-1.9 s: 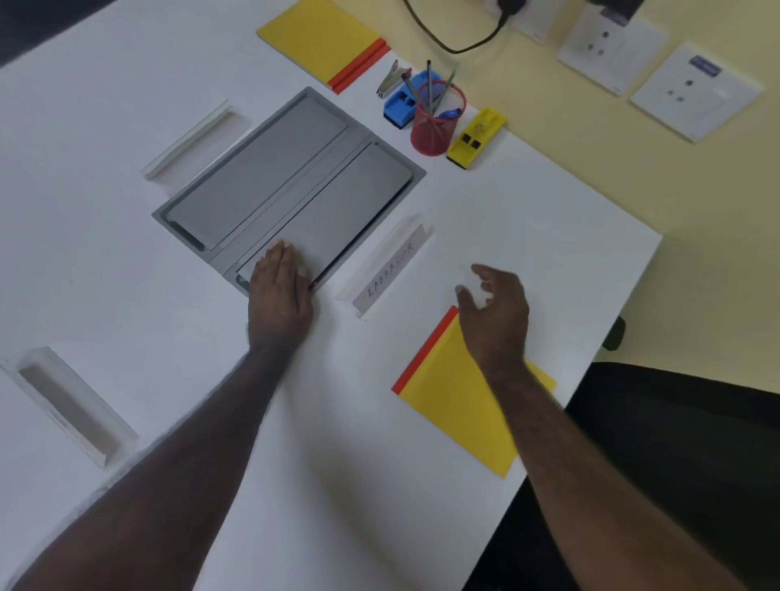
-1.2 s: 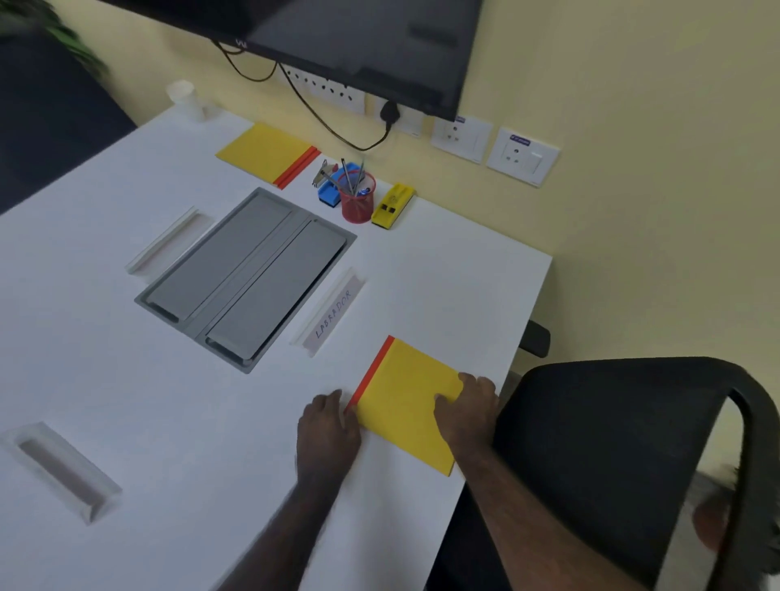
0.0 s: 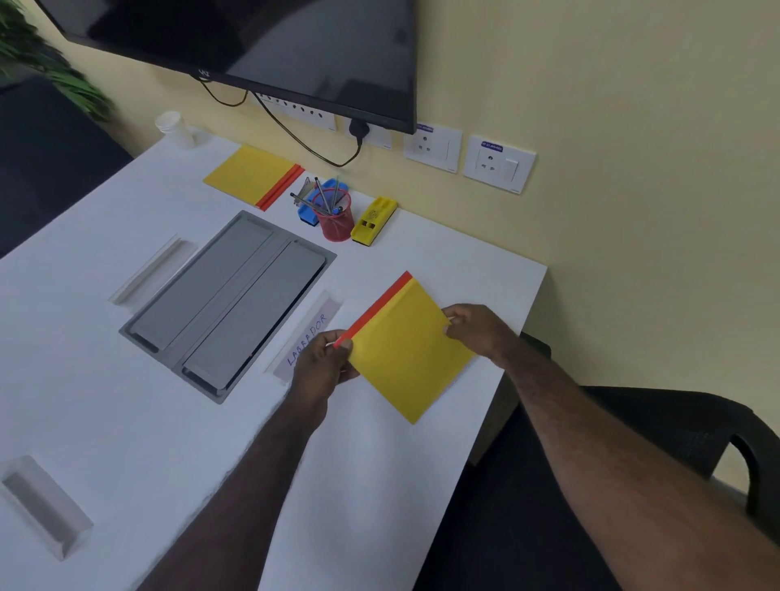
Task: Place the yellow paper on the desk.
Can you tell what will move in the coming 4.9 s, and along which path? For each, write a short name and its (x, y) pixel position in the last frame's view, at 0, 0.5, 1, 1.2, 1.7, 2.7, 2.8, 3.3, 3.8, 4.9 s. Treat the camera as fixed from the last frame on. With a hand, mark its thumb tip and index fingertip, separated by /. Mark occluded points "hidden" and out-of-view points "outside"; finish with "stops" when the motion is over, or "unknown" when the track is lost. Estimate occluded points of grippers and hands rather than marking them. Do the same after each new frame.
yellow paper folder with red spine: (408, 346) (429, 292) (429, 258) (432, 254) (439, 253) stops
left hand: (347, 340)/(350, 336) (394, 316)/(395, 311) (400, 278)/(403, 276) (404, 279)/(409, 273) (411, 284)/(391, 285) outside outside unknown
right hand: (446, 330)/(439, 319) (463, 271)/(462, 259) (480, 253)/(484, 249) (483, 251)/(488, 247) (464, 266)/(473, 253) outside outside unknown

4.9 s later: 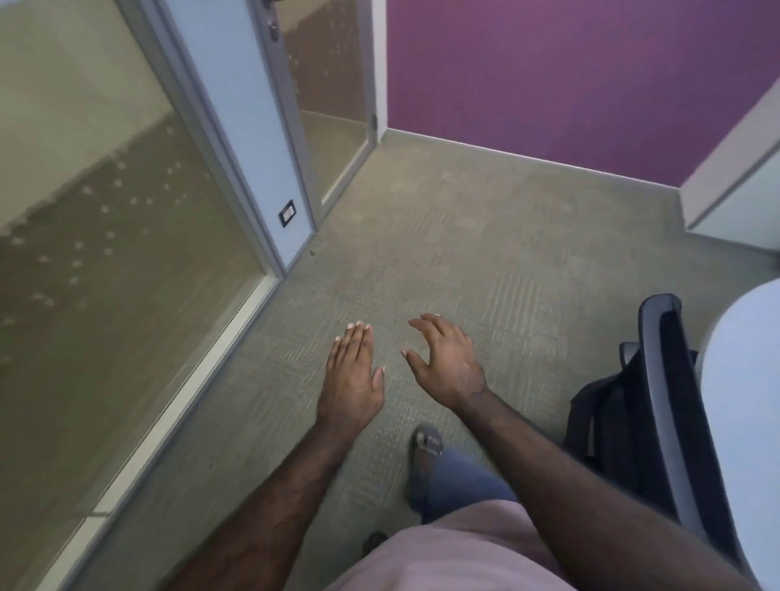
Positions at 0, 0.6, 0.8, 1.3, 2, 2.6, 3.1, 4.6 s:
left hand: (379, 365)/(363, 326) (447, 234)/(444, 208) (476, 211)/(474, 187) (553, 165)/(561, 146) (678, 153)/(697, 139) outside outside outside
right hand: (406, 351)/(413, 322) (475, 236)/(485, 221) (500, 213)/(512, 200) (570, 171)/(587, 165) (700, 168)/(724, 169) outside outside outside

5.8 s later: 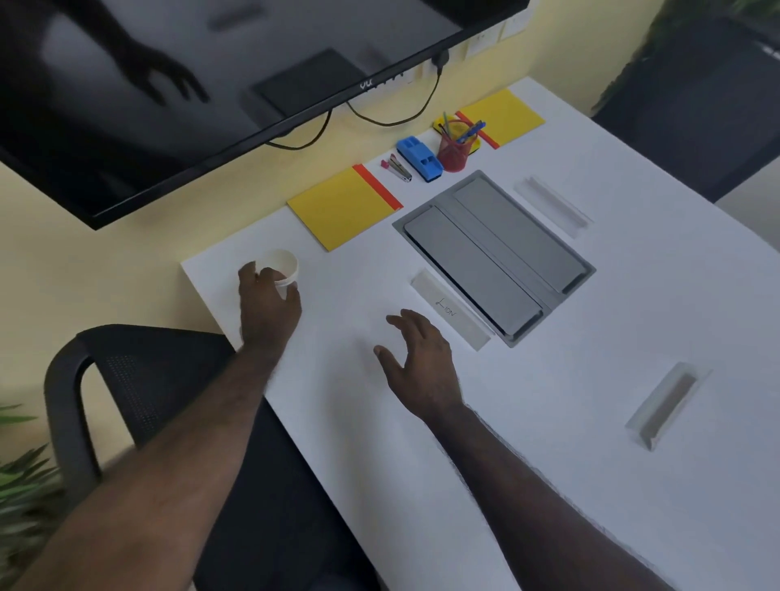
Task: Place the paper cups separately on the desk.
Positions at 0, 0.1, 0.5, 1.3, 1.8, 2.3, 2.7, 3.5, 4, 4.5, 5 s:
white paper cup: hidden hidden hidden (438, 422) (446, 351) (403, 372) stops
white paper cup: hidden hidden hidden hidden hidden hidden hidden (651, 473) outside outside outside
white paper cup: (282, 271) (295, 283) (391, 380) (421, 431) (364, 377) (341, 333) (398, 314) (627, 478) (723, 531) (733, 537) outside
left hand: (290, 290)/(275, 283) (311, 308)/(296, 299) (408, 415)/(383, 379) (458, 464)/(426, 406) (393, 396)/(352, 353) (370, 348)/(327, 309) (431, 336)/(389, 283) (669, 523)/(664, 447) (752, 578)/(745, 496) (761, 580)/(760, 504) outside
right hand: (380, 347)/(391, 319) (387, 357)/(398, 327) (418, 424)/(437, 382) (433, 455)/(456, 400) (433, 371)/(470, 331) (389, 395)/(418, 348) (428, 384)/(459, 352) (674, 506)/(715, 479) outside outside outside

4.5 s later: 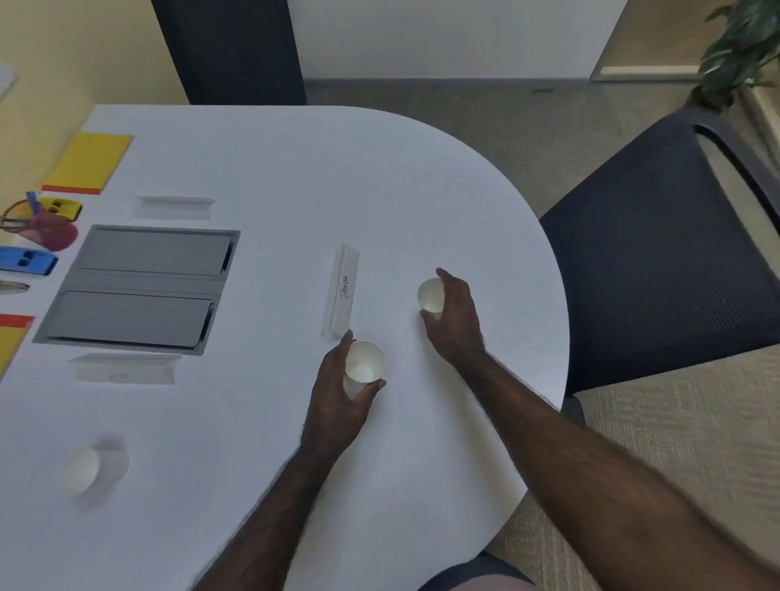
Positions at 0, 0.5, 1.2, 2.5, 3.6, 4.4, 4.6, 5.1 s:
white paper cup: (363, 367) (371, 367) (481, 479) outside outside outside outside outside
left hand: (382, 384)/(349, 335) (391, 387)/(359, 334) (503, 519)/(483, 433) outside outside outside outside outside
right hand: (428, 316)/(444, 278) (431, 348)/(467, 300) (461, 519)/(501, 449) outside outside outside outside outside

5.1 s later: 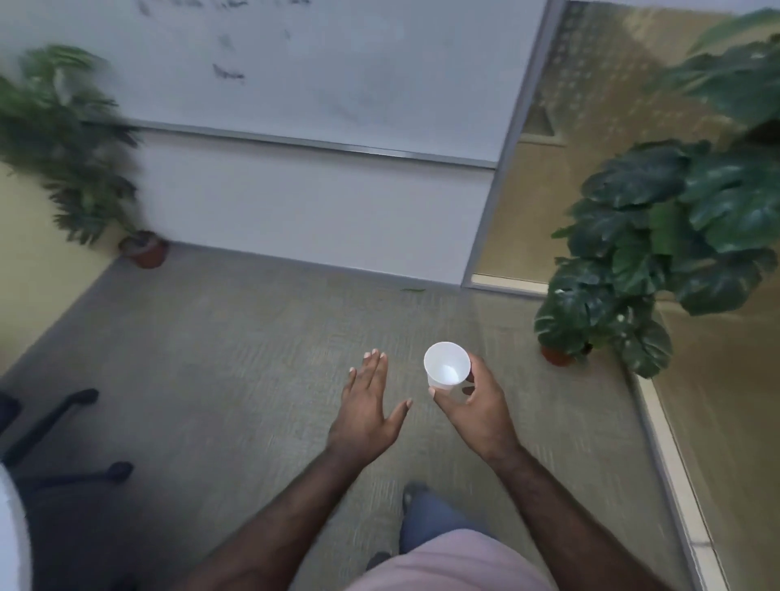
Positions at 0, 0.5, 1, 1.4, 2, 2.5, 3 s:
white paper cup: (447, 368) (335, 268) (207, 240) (51, 266) outside outside outside
left hand: (406, 397)/(380, 353) (308, 302)/(274, 283) (206, 278)/(161, 273) (67, 303)/(10, 307) outside outside outside
right hand: (430, 389)/(450, 353) (327, 287)/(331, 257) (206, 259)/(204, 232) (59, 286)/(47, 258) outside outside outside

